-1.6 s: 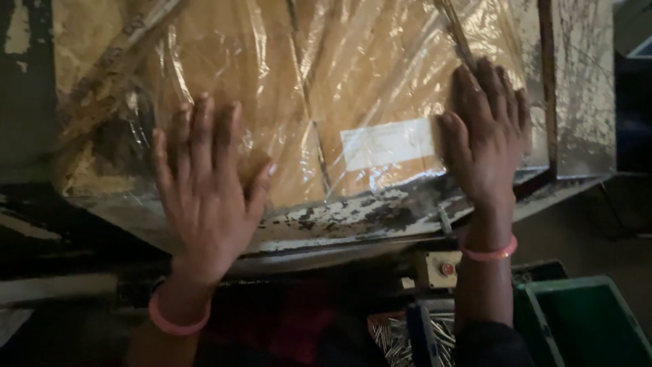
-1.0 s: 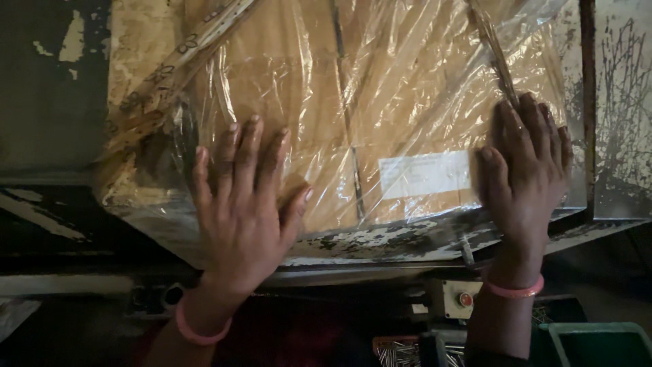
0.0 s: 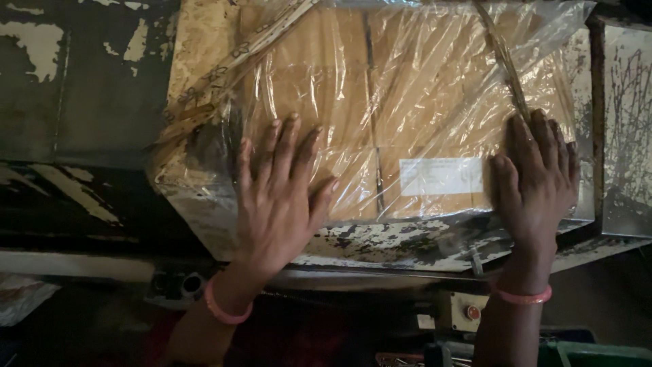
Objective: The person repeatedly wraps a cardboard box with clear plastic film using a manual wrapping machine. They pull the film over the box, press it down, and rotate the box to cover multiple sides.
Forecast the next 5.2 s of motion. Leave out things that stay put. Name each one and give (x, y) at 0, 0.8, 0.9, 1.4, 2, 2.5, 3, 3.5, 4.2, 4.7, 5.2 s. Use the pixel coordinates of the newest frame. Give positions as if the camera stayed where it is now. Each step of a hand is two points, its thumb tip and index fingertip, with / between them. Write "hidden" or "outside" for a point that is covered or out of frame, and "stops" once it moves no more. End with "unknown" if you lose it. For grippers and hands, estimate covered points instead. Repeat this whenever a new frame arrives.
right hand: (504, 155)/(517, 115) (504, 152)/(516, 117) (503, 152)/(516, 116) (503, 153)/(513, 118) (505, 154)/(514, 120) (504, 154)/(517, 118) (501, 156)/(515, 120) (503, 153)/(514, 120) (501, 154)/(515, 116) (503, 152)/(516, 114) (507, 181)/(516, 129)

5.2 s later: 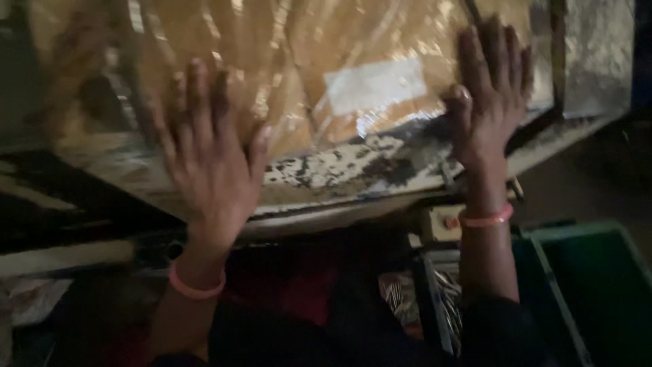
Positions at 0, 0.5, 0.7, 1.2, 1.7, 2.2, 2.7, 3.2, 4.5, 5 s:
sliding machine door topped with plastic-wrapped cardboard: (301, 66) (301, 66) (301, 66) (304, 204) (298, 186) (181, 126) (114, 75) (88, 62) (85, 71) (116, 91)
small steel rod: hidden hidden hidden hidden hidden (432, 213) (355, 91) (334, 20) (330, 5) hidden
left hand: (262, 123)/(221, 69) (364, 174)/(357, 134) (424, 195)/(423, 163) (448, 178)/(442, 185) (457, 174)/(439, 191) (316, 180)/(298, 206) (295, 198)/(290, 213) (291, 217)/(290, 219) (284, 226)/(283, 224) (299, 218)/(299, 216)

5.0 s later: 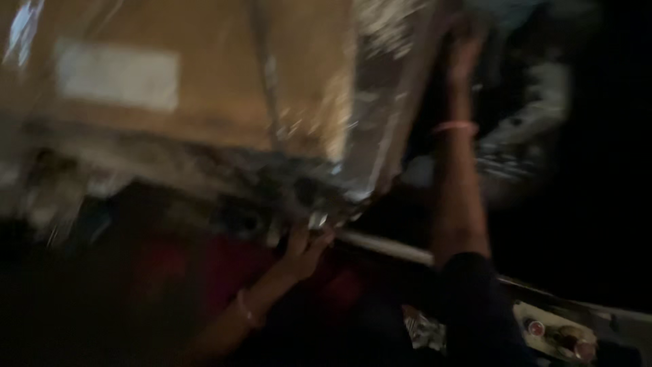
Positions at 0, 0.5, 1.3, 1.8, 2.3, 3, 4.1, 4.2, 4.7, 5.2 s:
sliding machine door topped with plastic-wrapped cardboard: (194, 82) (194, 82) (194, 82) (194, 82) (148, 69) (265, 139) (361, 213) (365, 206) (349, 91) (349, 91)
small steel rod: hidden hidden hidden (452, 16) (431, 104) hidden hidden hidden hidden hidden
left hand: (328, 235)/(329, 232) (233, 207)/(225, 206) (219, 219)/(219, 228) (228, 218)/(218, 211) (322, 222)/(321, 202) (349, 204)/(330, 173) (533, 287)/(540, 265) (534, 293)/(549, 265) (418, 264)/(428, 238) (311, 134)/(281, 71)
right hand: (455, 22)/outside (473, 26)/(472, 10) (456, 15)/(447, 27) (454, 11)/(447, 34) (449, 69)/(426, 81) (522, 236)/(520, 237) (494, 325)/(503, 310) (495, 321)/(504, 299) (634, 316)/(628, 301) (495, 119)/(547, 58)

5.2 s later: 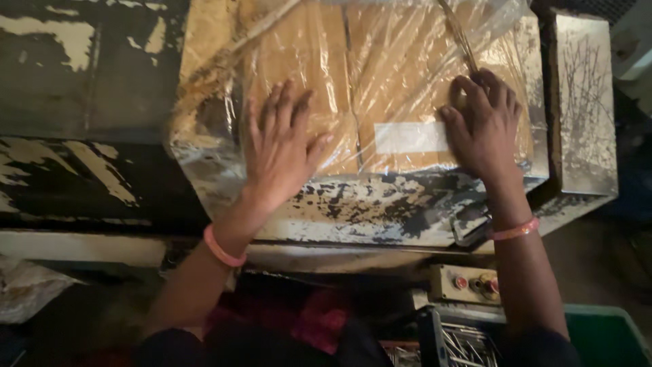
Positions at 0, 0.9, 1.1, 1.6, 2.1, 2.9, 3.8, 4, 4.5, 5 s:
right hand: (444, 113)/(461, 80) (453, 103)/(467, 67) stops

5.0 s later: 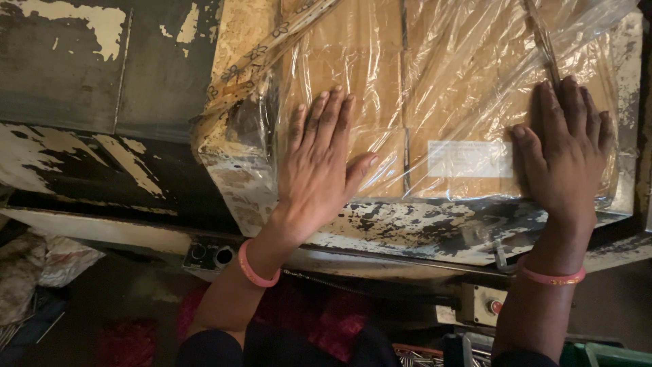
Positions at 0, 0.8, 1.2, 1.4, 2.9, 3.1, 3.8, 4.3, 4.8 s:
sliding machine door topped with plastic-wrapped cardboard: (406, 117) (406, 117) (406, 117) (406, 117) (406, 117) (406, 117) (389, 199) (381, 237) (372, 187)
left hand: (372, 153)/(343, 95) (375, 151)/(345, 95) (373, 151)/(345, 95) (374, 151)/(345, 95) (392, 183)/(354, 135) (423, 223)/(396, 176) unknown

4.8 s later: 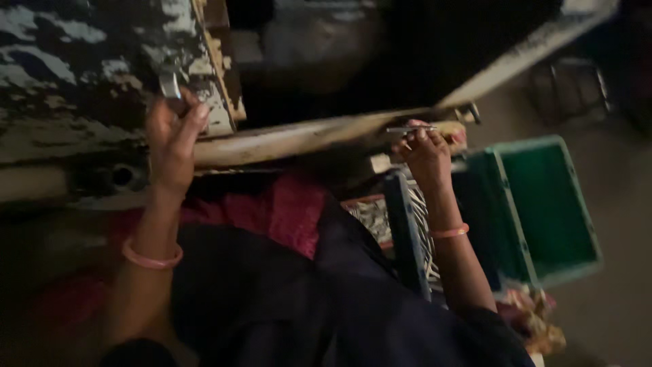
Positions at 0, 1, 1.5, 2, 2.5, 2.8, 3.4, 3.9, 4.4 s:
sliding machine door topped with plastic-wrapped cardboard: (102, 61) outside outside outside outside outside outside outside outside
small steel rod: (410, 129) outside outside hidden hidden hidden hidden hidden hidden
left hand: (200, 105)/(200, 109) (204, 140)/(209, 143) (205, 146)/(211, 148) (207, 147)/(189, 134) (131, 160)/(123, 169) (119, 190)/(127, 202) (114, 192)/(107, 196) (141, 172)/(128, 167) (192, 142)/(124, 110)
right hand: (421, 131)/(413, 125) outside outside outside outside outside outside outside (290, 56)/(291, 54)

